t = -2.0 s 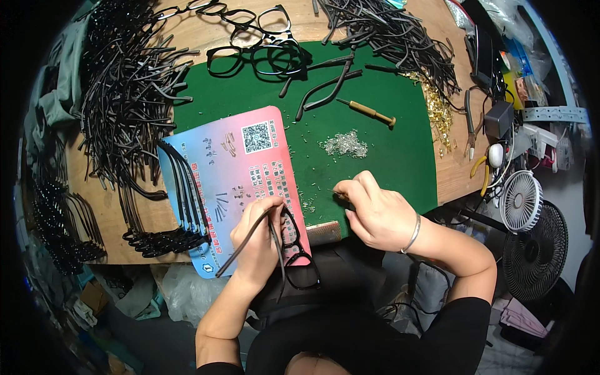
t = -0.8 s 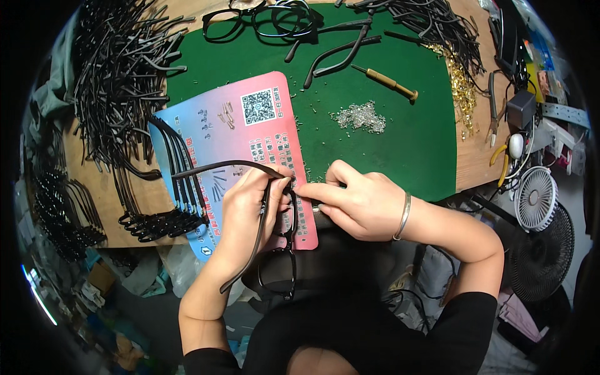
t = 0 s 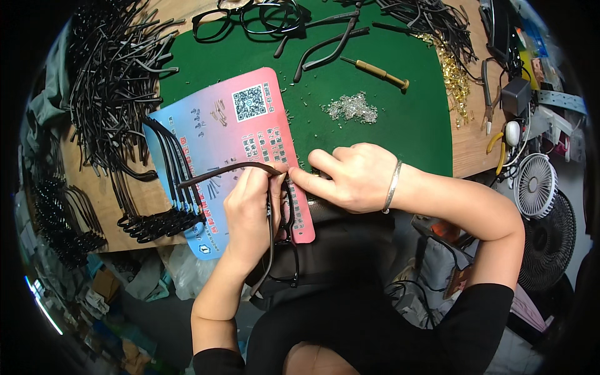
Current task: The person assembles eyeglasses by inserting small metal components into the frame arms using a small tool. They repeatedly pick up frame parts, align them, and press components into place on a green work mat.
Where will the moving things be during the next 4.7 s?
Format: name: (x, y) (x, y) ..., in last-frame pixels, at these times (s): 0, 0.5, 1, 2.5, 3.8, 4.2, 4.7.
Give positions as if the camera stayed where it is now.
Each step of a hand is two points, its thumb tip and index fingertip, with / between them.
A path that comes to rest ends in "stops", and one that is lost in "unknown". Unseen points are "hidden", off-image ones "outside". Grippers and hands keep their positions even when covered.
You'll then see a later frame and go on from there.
black eyeglass frame: (287, 232) (290, 230) (280, 183) (271, 175) (277, 174) stops
black temple arm: (230, 167) (231, 163) (207, 137) (185, 125) (202, 116) (207, 119) (203, 83)
black temple arm: (272, 246) (277, 241) (227, 248) (265, 289) (283, 282) (283, 280) (275, 236)
small screwdriver with brass tip: (321, 174) (321, 172) (335, 181) (354, 188) (340, 216) (330, 217) (332, 211)
left hand: (275, 172)/(277, 167) (276, 170)/(279, 165) (231, 168)/(234, 143) (302, 232)/(298, 228) (296, 226)/(296, 225) (296, 226)/(294, 226) (299, 225)/(291, 222)
right hand: (325, 187)/(303, 172) (321, 186)/(303, 168) (346, 198)/(330, 167) (343, 205)/(324, 187) (338, 232)/(311, 224) (327, 228)/(309, 212) (340, 223)/(327, 196)

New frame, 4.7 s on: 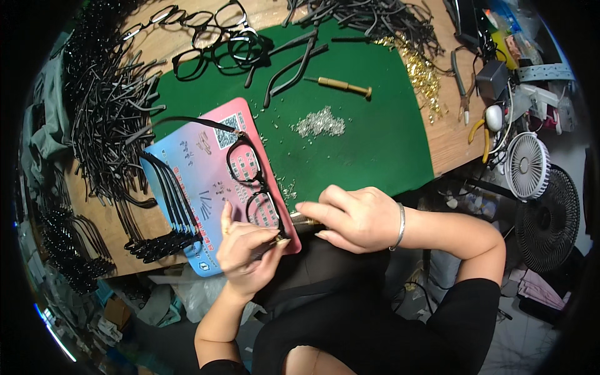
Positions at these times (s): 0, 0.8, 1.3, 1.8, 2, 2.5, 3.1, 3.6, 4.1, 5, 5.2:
black eyeglass frame: (258, 187) (187, 354) (224, 323) hidden hidden hidden hidden hidden hidden hidden hidden
black temple arm: (262, 247) (113, 288) (194, 258) hidden hidden hidden hidden hidden hidden hidden hidden
small screwdriver with brass tip: (312, 220) (384, 39) (401, 39) (415, 89) (402, 116) (400, 116) (402, 119) (398, 124) (350, 206) (327, 211) (325, 208)
stack of assembled black glasses: (161, 234) (161, 234) (161, 234) (157, 241) (168, 233) (138, 257) (95, 250) (86, 252) stops
black temple arm: hidden hidden hidden hidden hidden hidden hidden (91, 178) (304, 233) (314, 239) (309, 238)
left hand: (284, 236)/(275, 234) (230, 342)/(186, 312) (242, 315)/(227, 301) (221, 239)/(191, 216) (193, 245)/(172, 226) (157, 268)/(144, 259) (98, 263)/(87, 246) (91, 175)/(90, 176) (296, 247)/(302, 224) (310, 247)/(318, 222) (303, 243)/(309, 220)
right hand: (323, 230)/(305, 207) (385, 46)/(385, 38) (393, 46)/(398, 47) (408, 94)/(409, 90) (391, 121)/(391, 115) (388, 121)/(391, 118) (389, 119)/(395, 119) (384, 125)/(392, 125) (326, 229)/(330, 219) (311, 246)/(320, 212) (316, 237)/(320, 195)

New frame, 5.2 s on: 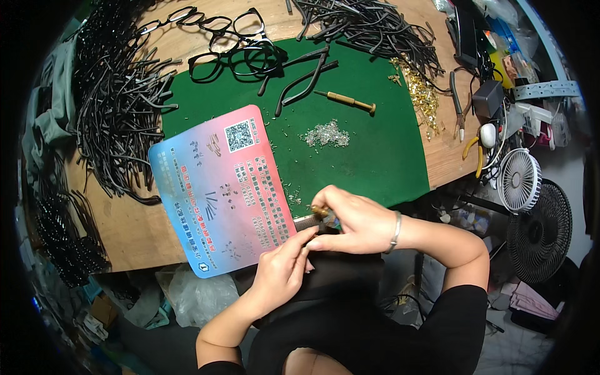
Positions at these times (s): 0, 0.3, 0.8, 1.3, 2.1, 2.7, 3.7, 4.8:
small screwdriver with brass tip: (325, 216) (358, 161) (354, 162) (351, 164) (302, 217) (322, 227) (343, 182) (332, 193)
black temple arm: (311, 84) (311, 84) (311, 84) (311, 84) (311, 84) (311, 84) (307, 68) (297, 251)
black temple arm: (309, 244) (294, 217) (278, 222) (277, 210) (287, 212) (287, 210) hidden hidden
left hand: (303, 249)/(309, 226) (294, 223)/(296, 203) (278, 229)/(281, 209) (278, 217)/(279, 198) (282, 215)/(279, 196) (281, 212)/(279, 193) (307, 82)/(302, 61) (305, 229)/(311, 211)
right hand: (316, 242)/(321, 203) (344, 176)/(336, 152) (345, 175)/(330, 151) (347, 174)/(327, 152) (306, 222)/(296, 208) (299, 213)/(290, 211) (340, 194)/(334, 178) (306, 203)/(305, 194)

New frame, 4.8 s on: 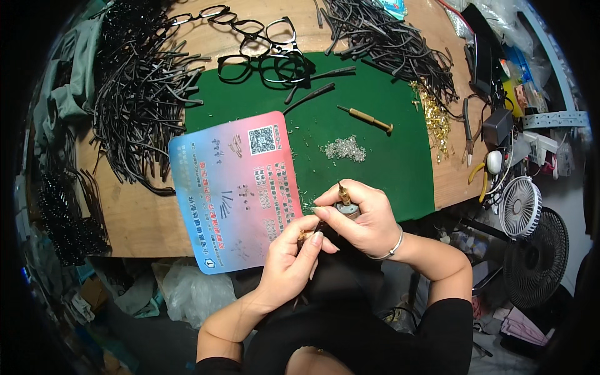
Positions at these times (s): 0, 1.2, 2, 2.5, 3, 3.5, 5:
small screwdriver with brass tip: (347, 203) (366, 179) (366, 181) (365, 182) hidden hidden (306, 212)
black temple arm: (307, 255) (299, 227) (295, 222) (288, 241) (289, 225) (289, 224) (282, 216)
left hand: (317, 235)/(324, 219) (297, 225)/(305, 204) (294, 221)/(301, 200) (284, 226)/(290, 208) (287, 221)/(292, 202) (289, 220)/(295, 202) (284, 217)/(290, 193)
right hand: (322, 211)/(321, 202) (350, 195)/(347, 174) (353, 190)/(347, 168) (353, 194)/(345, 167) (350, 189)/(345, 166) (353, 190)/(345, 164) (307, 215)/(298, 204)

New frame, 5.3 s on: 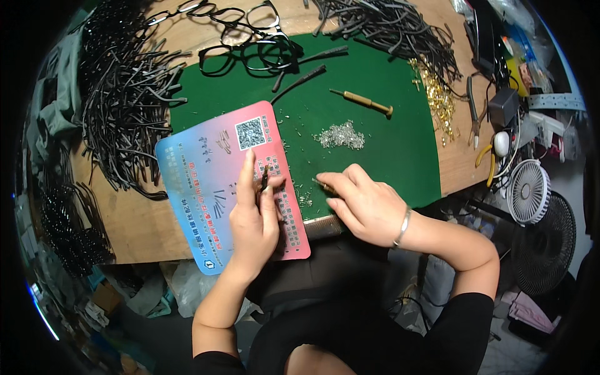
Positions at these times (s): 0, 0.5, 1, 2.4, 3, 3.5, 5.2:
small screwdriver with brass tip: (328, 188) (274, 97) (285, 91) (355, 203) (353, 199) (351, 195) (311, 197)
black eyeglass frame: (239, 57) (239, 57) (274, 122) (298, 247) (297, 251) (298, 251) (292, 252)
black temple arm: (262, 187) (252, 270) (258, 250) (233, 224) (235, 232) (230, 233) (229, 215)
black temple arm: hidden hidden (237, 194) (264, 216) stops
left hand: (267, 196)/(268, 166) (243, 243)/(266, 196) (255, 204)/(254, 200) (274, 204)/(274, 199) (271, 206)/(273, 201) (276, 205)/(277, 199) (275, 202)/(276, 197)
right hand: (334, 202)/(326, 178) (261, 111)/(279, 106) (282, 123)/(283, 108) (350, 217)/(347, 193) (349, 209)/(329, 189) (347, 208)/(323, 187) (317, 207)/(295, 198)

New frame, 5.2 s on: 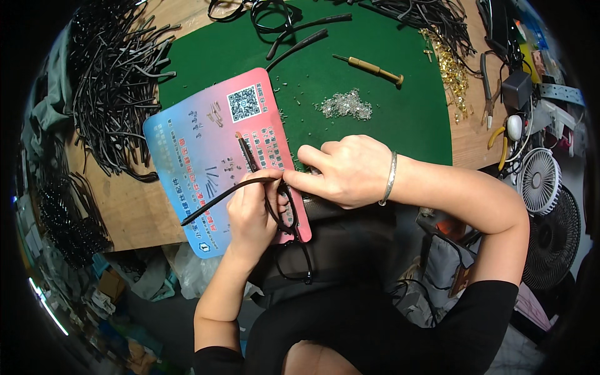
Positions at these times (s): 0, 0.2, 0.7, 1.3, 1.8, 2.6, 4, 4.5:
small screwdriver with brass tip: (314, 172) (315, 171) (347, 178) (357, 176) (351, 179) (351, 183) (323, 201) (338, 185)
black eyeglass frame: (292, 232) (293, 235) (275, 176) (279, 175) (279, 175) (262, 164) (271, 161) (241, 183)
black temple arm: (225, 192) (222, 178) (220, 122) (217, 132) (217, 132) (181, 120) (196, 118) (196, 90)
black temple arm: (264, 192) (264, 192) (237, 156) (194, 189) (239, 244) (266, 274) (268, 268) (248, 225)
left hand: (274, 177)/(275, 172) (273, 175)/(275, 169) (241, 133)/(238, 114) (237, 187)/(238, 189) (272, 233)/(268, 224) (291, 219)/(288, 216) (290, 215)/(285, 216) (281, 231)/(274, 228)
right hand: (320, 183)/(296, 173) (319, 181)/(298, 170) (337, 206)/(321, 174) (352, 192)/(333, 173) (353, 189)/(327, 170) (341, 200)/(322, 183) (327, 210)/(305, 200) (338, 196)/(324, 169)

